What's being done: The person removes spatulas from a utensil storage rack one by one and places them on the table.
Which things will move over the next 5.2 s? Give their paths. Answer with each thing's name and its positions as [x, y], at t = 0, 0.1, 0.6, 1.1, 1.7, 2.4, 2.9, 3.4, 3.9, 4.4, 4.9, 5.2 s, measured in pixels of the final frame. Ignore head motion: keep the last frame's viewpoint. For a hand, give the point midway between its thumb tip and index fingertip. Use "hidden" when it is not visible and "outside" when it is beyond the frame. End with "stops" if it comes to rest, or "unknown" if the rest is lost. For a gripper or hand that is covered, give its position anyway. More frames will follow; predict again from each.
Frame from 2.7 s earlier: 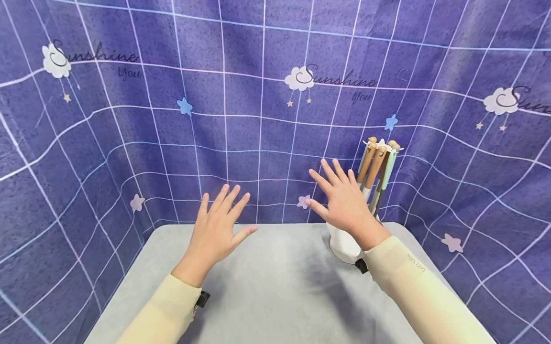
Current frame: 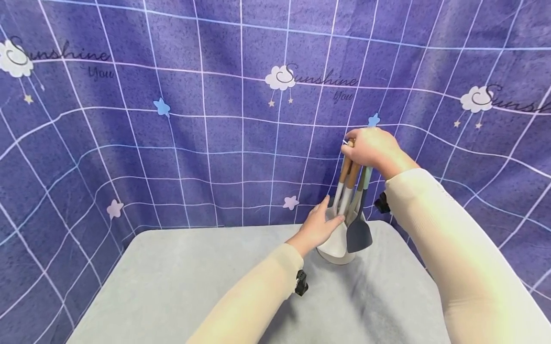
white utensil rack with hanging utensils: [350, 203] [348, 203] [329, 206] [306, 206] [272, 210] [249, 216] [247, 217] [250, 212] [252, 214] [258, 215] [257, 211] [255, 209]
dark spatula with mint handle: [362, 201] [361, 201] [345, 205] [319, 203] [287, 206] [264, 212] [261, 211] [260, 209] [261, 211] [268, 215] [267, 212] [264, 207]
left hand: [329, 203] [329, 202] [324, 199] [302, 195] [276, 198] [258, 202] [254, 203] [255, 200] [257, 203] [256, 207] [255, 203] [256, 201]
right hand: [339, 141] [338, 141] [321, 142] [300, 142] [266, 144] [246, 150] [241, 153] [243, 154] [242, 156] [237, 154] [241, 152] [246, 156]

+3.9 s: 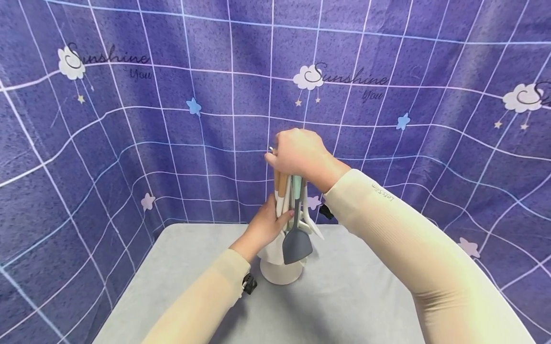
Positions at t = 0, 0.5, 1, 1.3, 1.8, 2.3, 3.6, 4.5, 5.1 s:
left hand: [281, 201] [280, 205] [279, 201] [280, 200] [283, 201] [270, 183] [276, 148] [275, 140] [283, 138]
right hand: [269, 154] [265, 152] [269, 151] [273, 154] [273, 149] [274, 141] [296, 151] stops

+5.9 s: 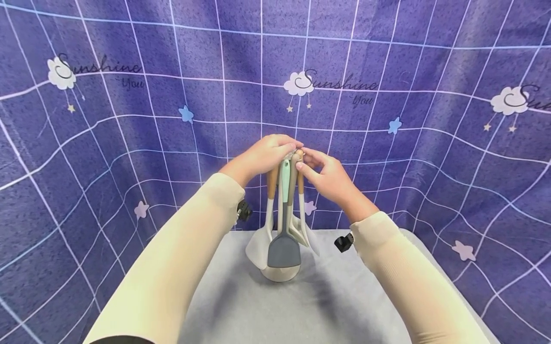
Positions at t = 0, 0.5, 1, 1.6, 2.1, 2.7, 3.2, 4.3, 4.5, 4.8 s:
dark spatula with mint handle: [285, 210] [285, 210] [283, 212] [281, 214] [281, 214] [283, 215] [299, 213] [359, 196] [369, 198] [385, 205]
right hand: [293, 157] [287, 191] [272, 202] [273, 191] [273, 192] [274, 192] [291, 191] [356, 167] [365, 168] [379, 174]

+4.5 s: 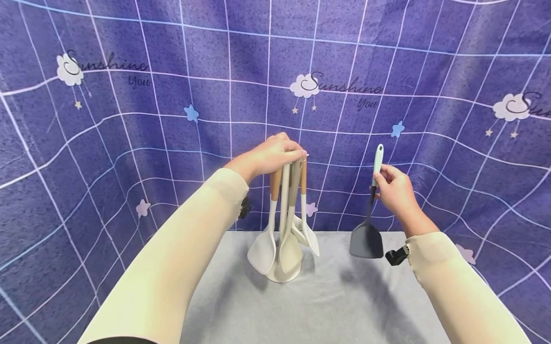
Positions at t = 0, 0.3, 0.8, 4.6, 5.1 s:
dark spatula with mint handle: [372, 200] [387, 207] [403, 225] [404, 255] hidden
right hand: [369, 170] [382, 177] [391, 191] [386, 231] [341, 185]

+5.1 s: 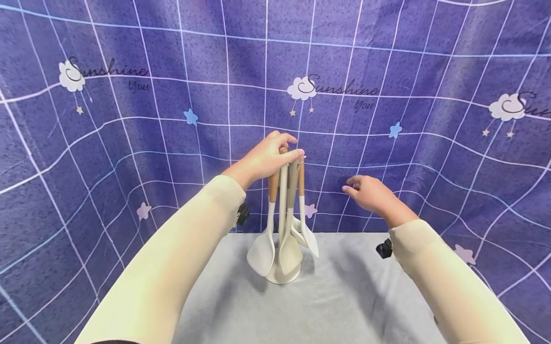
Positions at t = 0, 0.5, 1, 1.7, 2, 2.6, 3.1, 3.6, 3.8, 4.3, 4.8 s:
beige spatula: [290, 214] [290, 214] [291, 215] [289, 214] [289, 215] [285, 216] [279, 215] stops
left hand: [294, 148] [290, 155] [286, 158] [280, 158] [278, 161] [274, 155] [273, 151] [271, 149] [271, 149] [279, 145] [287, 145]
right hand: [340, 186] [311, 161] [295, 153] [291, 158] [289, 159] [288, 162] [286, 160] [285, 161] [285, 161] [289, 161] [283, 189]

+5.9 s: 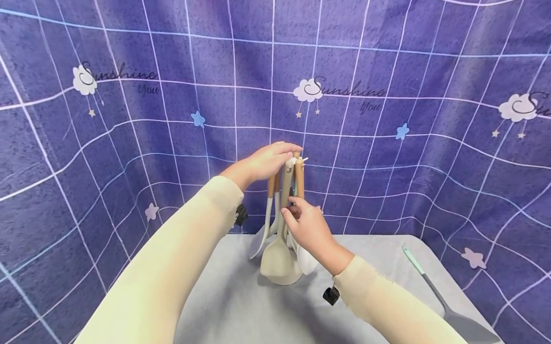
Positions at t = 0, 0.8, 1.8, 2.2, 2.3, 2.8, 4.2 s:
beige spatula: [282, 218] [285, 222] [285, 226] [291, 222] [295, 217] [328, 192] [386, 223]
right hand: [279, 204] [278, 210] [278, 210] [283, 206] [287, 201] [319, 173] [376, 195]

